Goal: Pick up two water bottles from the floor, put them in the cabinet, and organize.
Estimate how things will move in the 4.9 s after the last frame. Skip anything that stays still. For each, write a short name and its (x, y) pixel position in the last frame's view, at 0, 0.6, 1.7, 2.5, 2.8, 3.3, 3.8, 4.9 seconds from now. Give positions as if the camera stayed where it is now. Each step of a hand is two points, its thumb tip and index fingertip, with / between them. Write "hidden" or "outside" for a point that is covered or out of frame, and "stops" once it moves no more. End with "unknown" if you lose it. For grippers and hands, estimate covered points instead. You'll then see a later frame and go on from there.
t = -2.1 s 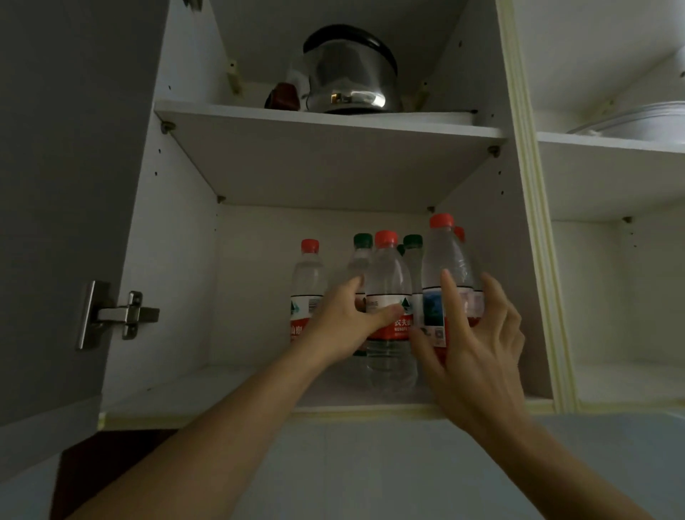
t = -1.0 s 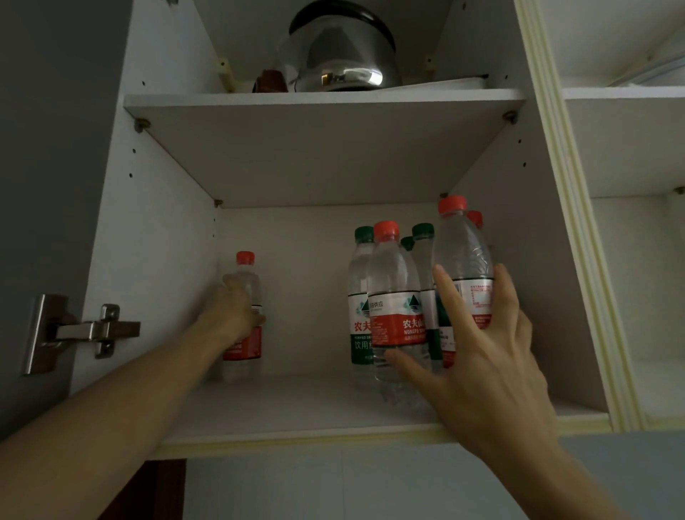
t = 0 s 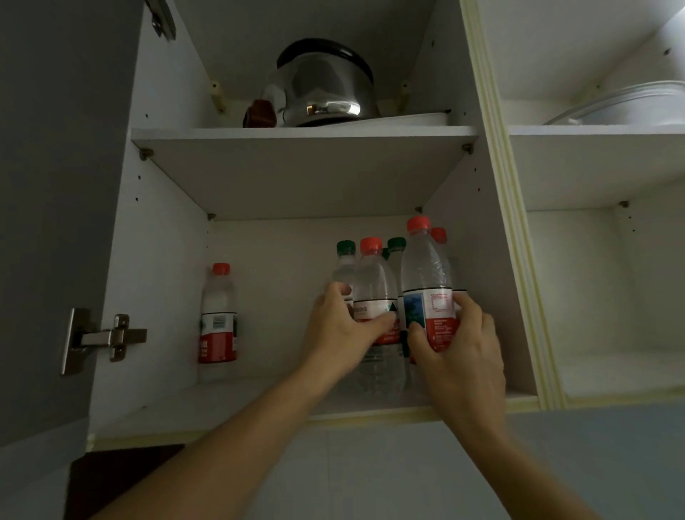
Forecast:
short red-capped water bottle with red label: (376, 317) (345, 318) (234, 327) (245, 325) (248, 326) stops
red-capped water bottle with picture label: (428, 306) (413, 307) (275, 320) (276, 319) (281, 319) (281, 318) (283, 311) (283, 311)
green-capped water bottle: (344, 295) (344, 295) (344, 295) (344, 295) (344, 295) (344, 295) (344, 295) (327, 315)
left hand: (397, 311)/(357, 285) (369, 328)/(346, 303) (248, 341)/(242, 328) (251, 362)/(243, 280) (257, 353)/(246, 280) (254, 354)/(242, 282) (238, 311)/(231, 287) (351, 316)/(325, 295)
right hand: (411, 327)/(452, 294) (402, 330)/(418, 296) (268, 341)/(286, 319) (287, 364)/(266, 284) (288, 363)/(279, 286) (291, 359)/(282, 284) (284, 325)/(276, 294) (403, 340)/(399, 293)

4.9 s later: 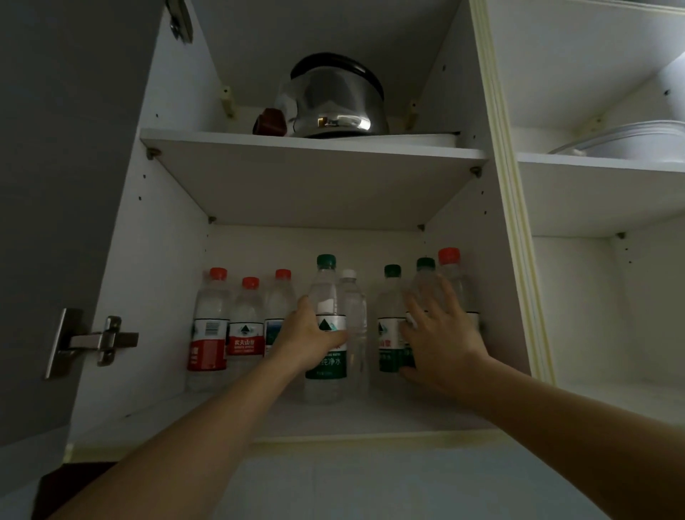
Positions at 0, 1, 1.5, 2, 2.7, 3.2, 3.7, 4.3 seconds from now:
green-capped water bottle: (325, 329) (306, 330) (311, 330) (312, 331) (314, 325) stops
green-capped water bottle: (393, 329) (393, 329) (393, 329) (393, 329) (393, 329) (392, 329) (354, 330) (256, 329)
left hand: (349, 331)/(324, 308) (325, 368)/(302, 275) (316, 370)/(315, 287) (317, 368)/(315, 290) (389, 325)/(374, 274) (410, 325)/(394, 303) (372, 325)/(361, 303) (291, 318)/(242, 260)
right hand: (401, 359)/(398, 310) (343, 367)/(340, 278) (345, 365)/(341, 282) (346, 364)/(338, 288) (430, 351)/(420, 292) (427, 368)/(439, 290) (433, 369)/(457, 305) (435, 374)/(455, 312)

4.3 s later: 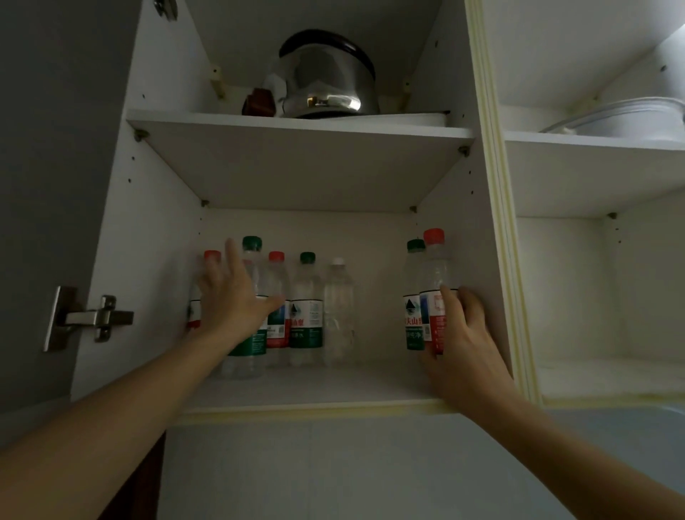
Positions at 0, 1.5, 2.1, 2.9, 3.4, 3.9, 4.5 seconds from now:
green-capped water bottle: (415, 305) (372, 307) stops
red-capped water bottle with picture label: (438, 305) (431, 304) (421, 304) (402, 307) stops
left hand: (283, 298)/(234, 242) (386, 310)/(376, 292) (378, 347)/(371, 260) (378, 352)/(375, 272) (377, 348)/(374, 274) (376, 344)/(375, 276) (371, 346)/(374, 278)
right hand: (421, 348)/(441, 290) (422, 342)/(442, 291) (411, 355)/(432, 314) (410, 350)/(410, 285) (410, 343)/(396, 276) (402, 336)/(393, 273) (399, 337)/(389, 279)

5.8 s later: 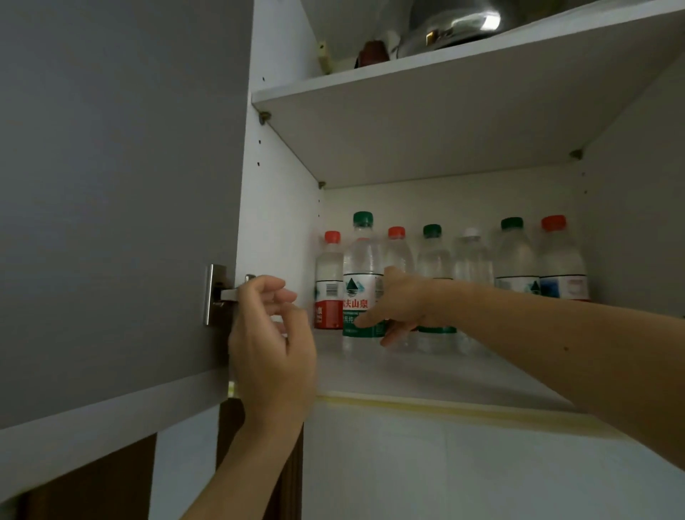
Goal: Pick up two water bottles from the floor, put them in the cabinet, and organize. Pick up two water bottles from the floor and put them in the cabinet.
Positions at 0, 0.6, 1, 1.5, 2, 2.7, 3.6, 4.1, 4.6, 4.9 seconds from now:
green-capped water bottle: (363, 286) (307, 286) stops
left hand: (287, 302)/(285, 280) (277, 299)/(281, 286) (300, 289)/(303, 287) (550, 471)/(578, 498) unknown
right hand: (360, 327)/(369, 295) (302, 331)/(314, 303) (374, 343)/(377, 333) outside unknown

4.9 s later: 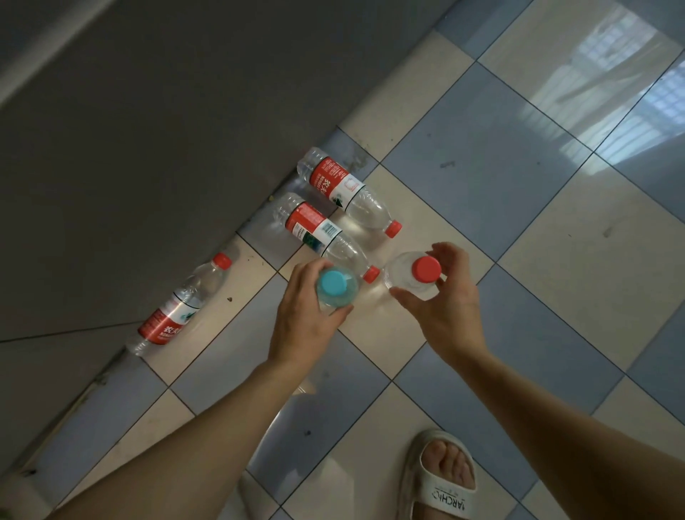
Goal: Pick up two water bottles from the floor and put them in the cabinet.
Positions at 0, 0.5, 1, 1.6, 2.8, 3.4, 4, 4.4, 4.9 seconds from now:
blue-capped tinted bottle: (337, 287) (342, 292) (294, 229) hidden hidden hidden hidden hidden hidden
red-capped unlabelled clear bottle: (413, 276) (409, 267) (461, 221) hidden hidden hidden hidden hidden hidden
left hand: (354, 310)/(332, 265) (367, 306)/(344, 270) (345, 253)/(280, 197) unknown
right hand: (390, 292)/(430, 248) (388, 288)/(413, 250) (407, 273)/(457, 185) unknown

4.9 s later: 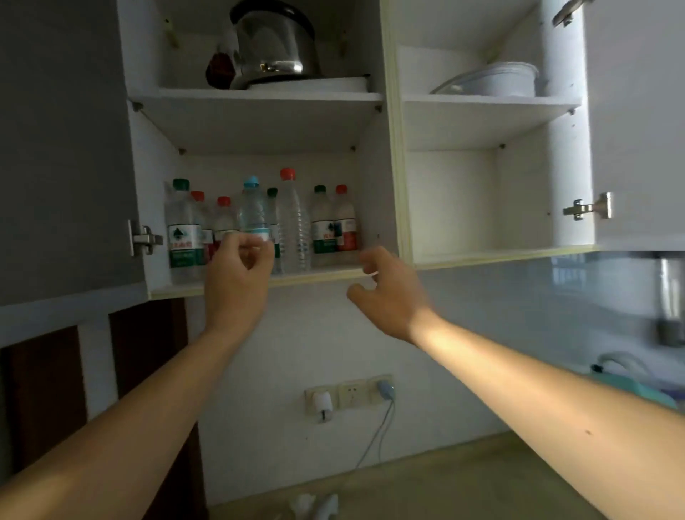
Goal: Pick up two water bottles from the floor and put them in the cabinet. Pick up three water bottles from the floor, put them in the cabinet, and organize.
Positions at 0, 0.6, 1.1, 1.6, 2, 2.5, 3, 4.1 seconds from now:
left hand: (268, 240)/(264, 242) (597, 499)/outside outside outside outside outside outside outside
right hand: (350, 286)/(356, 259) outside outside outside outside outside outside outside

